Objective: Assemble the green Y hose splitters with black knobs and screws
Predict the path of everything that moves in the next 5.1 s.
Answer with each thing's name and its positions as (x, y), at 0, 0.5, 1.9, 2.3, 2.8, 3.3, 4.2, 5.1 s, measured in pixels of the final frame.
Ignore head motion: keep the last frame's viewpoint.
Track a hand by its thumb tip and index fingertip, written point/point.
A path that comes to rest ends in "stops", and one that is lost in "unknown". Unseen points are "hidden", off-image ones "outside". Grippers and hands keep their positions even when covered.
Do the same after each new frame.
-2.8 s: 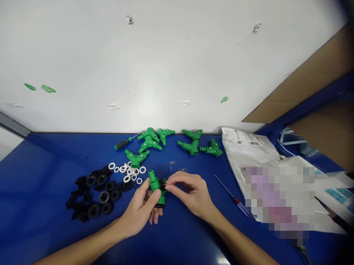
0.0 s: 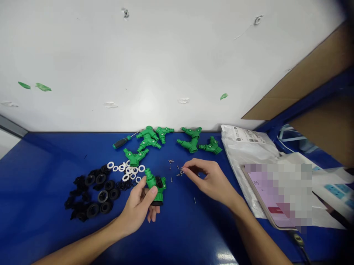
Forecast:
small silver screw: (171, 180) (171, 180) (165, 182) stops
left hand: (158, 185)/(156, 189) (159, 185)/(156, 191) (161, 188)/(159, 190) (161, 188)/(159, 192) (161, 189)/(159, 193) (162, 190)/(161, 191) stops
right hand: (183, 168)/(183, 172) (173, 182)/(168, 180) (167, 182)/(166, 188) (167, 183)/(164, 187) (169, 183)/(168, 188) (167, 185)/(164, 184) (168, 185)/(168, 192) (169, 183)/(170, 191)

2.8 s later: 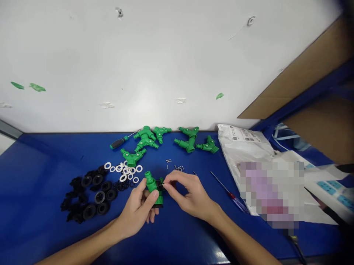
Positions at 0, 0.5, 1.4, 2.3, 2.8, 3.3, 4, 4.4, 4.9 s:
green Y hose splitter: (154, 190) (155, 190) (155, 190) (155, 190) (155, 191) (154, 191) (141, 187) stops
red and purple handled screwdriver: (230, 194) (230, 194) (230, 194) (230, 194) (230, 194) (228, 189) (185, 165) (176, 176) (177, 175)
small silver screw: (163, 184) (163, 185) (163, 185) (163, 184) (162, 185) (162, 184) (150, 183) stops
left hand: (159, 189)/(157, 192) (160, 190)/(159, 191) (159, 190)/(158, 191) (160, 192)/(157, 194) (160, 190)/(155, 194) (158, 189)/(155, 187) (141, 182)/(150, 177) (138, 181)/(143, 176) (138, 180)/(143, 176)
right hand: (166, 183)/(165, 188) (165, 185)/(161, 184) (166, 185)/(166, 192) (166, 183)/(168, 191) (215, 187)/(220, 185) (227, 190)/(224, 185) (198, 161)/(196, 158) (187, 175)/(188, 173) (190, 174)/(188, 173)

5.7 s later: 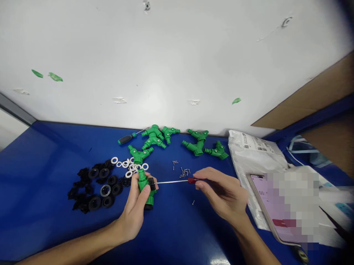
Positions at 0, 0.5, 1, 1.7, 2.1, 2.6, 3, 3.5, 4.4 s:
left hand: (146, 181)/(149, 177) (148, 189)/(153, 182) (146, 188)/(152, 182) (147, 180)/(150, 177) stops
right hand: (196, 179)/(193, 179) (192, 177)/(193, 183) (194, 177)/(193, 185) (186, 180)/(188, 183) (187, 178)/(188, 184) (185, 183)/(187, 186) (190, 183)/(190, 183) (190, 187)/(191, 188) (191, 183)/(188, 190)

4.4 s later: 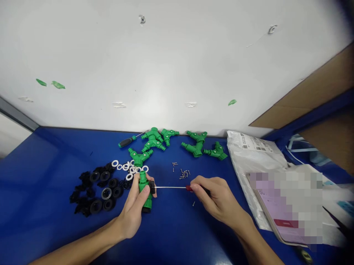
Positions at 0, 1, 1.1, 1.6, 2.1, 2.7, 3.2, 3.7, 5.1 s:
green Y hose splitter: (145, 192) (144, 191) (145, 189) (155, 198) (156, 195) (155, 198) (161, 206) (140, 252) (152, 190)
red and purple handled screwdriver: (188, 188) (188, 189) (193, 180) (227, 197) stops
left hand: (147, 182)/(151, 181) (146, 184)/(152, 182) (144, 181)/(151, 179) (160, 204)/(154, 197) (158, 197)/(155, 193) (162, 200)/(157, 191) (162, 208)/(166, 205) (153, 251)/(156, 264) (153, 179)/(155, 175)
right hand: (190, 184)/(188, 191) (190, 182)/(189, 194) (198, 178)/(194, 183) (228, 199)/(229, 197) (200, 196)/(192, 194) (192, 168)/(192, 172) (187, 180)/(187, 185) (125, 187)/(121, 184) (169, 180)/(162, 181)

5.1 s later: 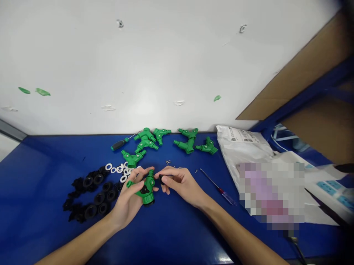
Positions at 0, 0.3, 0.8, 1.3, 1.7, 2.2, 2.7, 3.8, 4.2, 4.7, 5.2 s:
green Y hose splitter: (145, 189) (145, 191) (144, 190) (144, 193) (142, 192) (141, 192) (143, 192) (144, 197) (145, 197) (143, 198) (143, 198)
black knob: (161, 179) (158, 182) (154, 184) (153, 188) (154, 187) (152, 186) (153, 184) (152, 190) stops
left hand: (145, 178)/(147, 174) (148, 181)/(147, 176) (147, 183)/(148, 176) (146, 189)/(146, 180) (148, 200)/(148, 184) (146, 196)/(146, 183) (145, 184)/(144, 177) (145, 189)/(146, 180) (145, 189)/(146, 181) stops
right hand: (160, 178)/(155, 179) (158, 178)/(151, 178) (157, 182)/(148, 176) (159, 187)/(148, 184) (153, 187)/(152, 187) (152, 192)/(146, 182) (157, 185)/(149, 181) (154, 193)/(150, 191) (153, 199)/(150, 187) (169, 170)/(165, 171) (169, 170)/(162, 166)

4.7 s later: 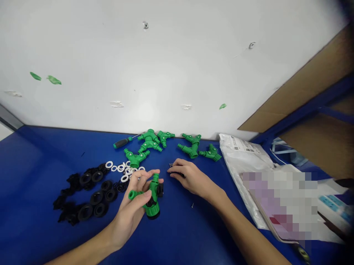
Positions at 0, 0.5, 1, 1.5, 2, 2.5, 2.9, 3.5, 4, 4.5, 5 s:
green Y hose splitter: (149, 197) (149, 197) (150, 198) (149, 197) (148, 193) (149, 195) (149, 195) (149, 196) (149, 197) (147, 196) (145, 190)
red and purple handled screwdriver: (224, 197) (224, 197) (224, 197) (224, 197) (224, 197) (224, 197) (224, 197) (224, 197) (224, 197) (224, 197) (201, 165)
black knob: (160, 190) (160, 190) (161, 191) (159, 189) (158, 186) (159, 189) (158, 188) (158, 189) (159, 189) (158, 188) (154, 182)
small silver screw: hidden hidden hidden (175, 167) (162, 188) (161, 189) (160, 188) (160, 189) (160, 189) (161, 187) (157, 181)
left hand: (150, 185)/(152, 177) (151, 185)/(151, 178) (150, 185)/(151, 179) (149, 184)/(149, 177) (151, 183)/(149, 177) (152, 187)/(151, 178) (151, 184)/(151, 178) (151, 185)/(150, 180) (150, 185)/(151, 180) (147, 180)/(148, 178) (143, 175)/(144, 172)
right hand: (172, 173)/(167, 174) (173, 173)/(166, 168) (176, 168)/(174, 167) (175, 165)/(173, 168) (163, 186)/(162, 191) (162, 188)/(159, 191) (160, 187)/(159, 191) (160, 188)/(159, 191) (162, 189)/(162, 195) (218, 195)/(221, 190) (212, 170)/(208, 164)

